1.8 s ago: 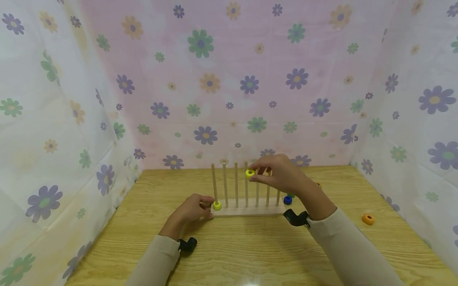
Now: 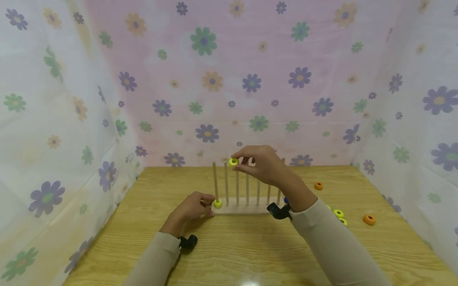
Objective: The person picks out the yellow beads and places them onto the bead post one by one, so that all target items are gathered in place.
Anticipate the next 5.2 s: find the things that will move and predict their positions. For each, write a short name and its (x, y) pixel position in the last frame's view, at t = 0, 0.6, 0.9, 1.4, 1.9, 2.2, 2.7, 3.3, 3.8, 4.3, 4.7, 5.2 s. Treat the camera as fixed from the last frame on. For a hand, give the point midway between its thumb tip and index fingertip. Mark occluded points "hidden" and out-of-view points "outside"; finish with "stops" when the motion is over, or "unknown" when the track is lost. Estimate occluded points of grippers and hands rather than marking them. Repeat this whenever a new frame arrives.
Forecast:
yellow bead: (233, 162) (227, 159) (223, 160) (218, 161) (217, 161) stops
right hand: (237, 165) (229, 161) (226, 163) (221, 163) (219, 162) stops

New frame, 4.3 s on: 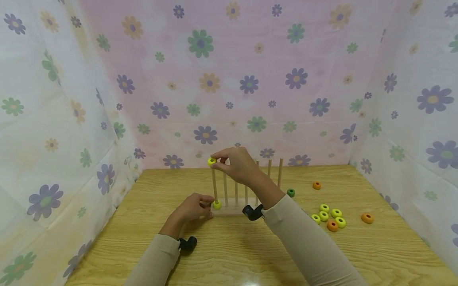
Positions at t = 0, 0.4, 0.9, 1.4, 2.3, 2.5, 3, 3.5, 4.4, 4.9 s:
yellow bead: (212, 161) (212, 162) (212, 162) (212, 163) (216, 200) stops
right hand: (214, 162) (214, 163) (214, 164) (214, 164) (215, 164) (216, 165) (223, 168) (235, 174) (256, 185) (268, 184)

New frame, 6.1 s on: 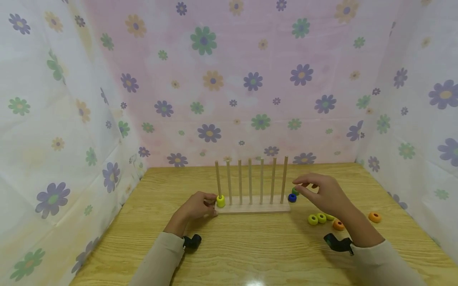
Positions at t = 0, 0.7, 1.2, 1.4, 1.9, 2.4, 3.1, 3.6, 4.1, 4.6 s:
yellow bead: (330, 206) (330, 206) (330, 206) (330, 206) (330, 206) (330, 206) (330, 204) (329, 203) (327, 199) (325, 196)
right hand: (300, 186) (316, 188) (329, 193) (331, 195) (331, 201) (330, 202) (332, 204) (332, 204) (329, 200) (328, 197)

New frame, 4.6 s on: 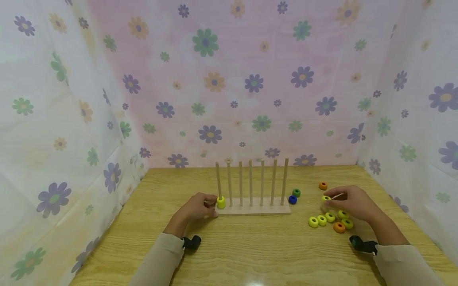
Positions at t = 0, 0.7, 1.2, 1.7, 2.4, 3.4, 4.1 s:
yellow bead: (326, 199) (318, 195) (313, 189) (307, 187) (300, 183) (288, 178) (275, 175)
right hand: (329, 200) (320, 197) (316, 192) (310, 189) (302, 184) (291, 182) (280, 178)

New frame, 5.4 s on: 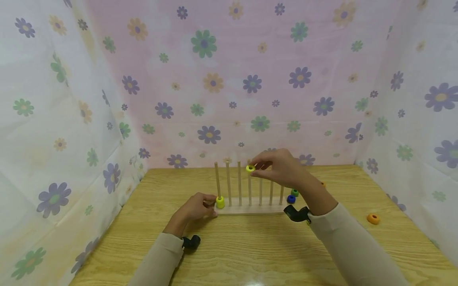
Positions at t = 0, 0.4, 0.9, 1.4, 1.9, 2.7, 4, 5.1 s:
yellow bead: (250, 168) (242, 167) (236, 164) (230, 161) (223, 159) (217, 160) (214, 159) (214, 162)
right hand: (254, 172) (246, 170) (240, 167) (234, 164) (227, 162) (221, 162) (218, 161) (220, 164)

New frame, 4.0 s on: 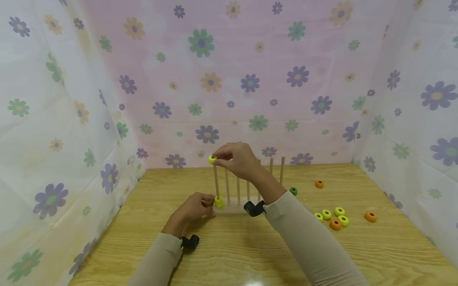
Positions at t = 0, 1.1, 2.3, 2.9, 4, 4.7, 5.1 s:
yellow bead: (213, 159) (213, 162) (218, 195) stops
right hand: (216, 160) (218, 164) (219, 164) (219, 166) (250, 192) (273, 193) (286, 189)

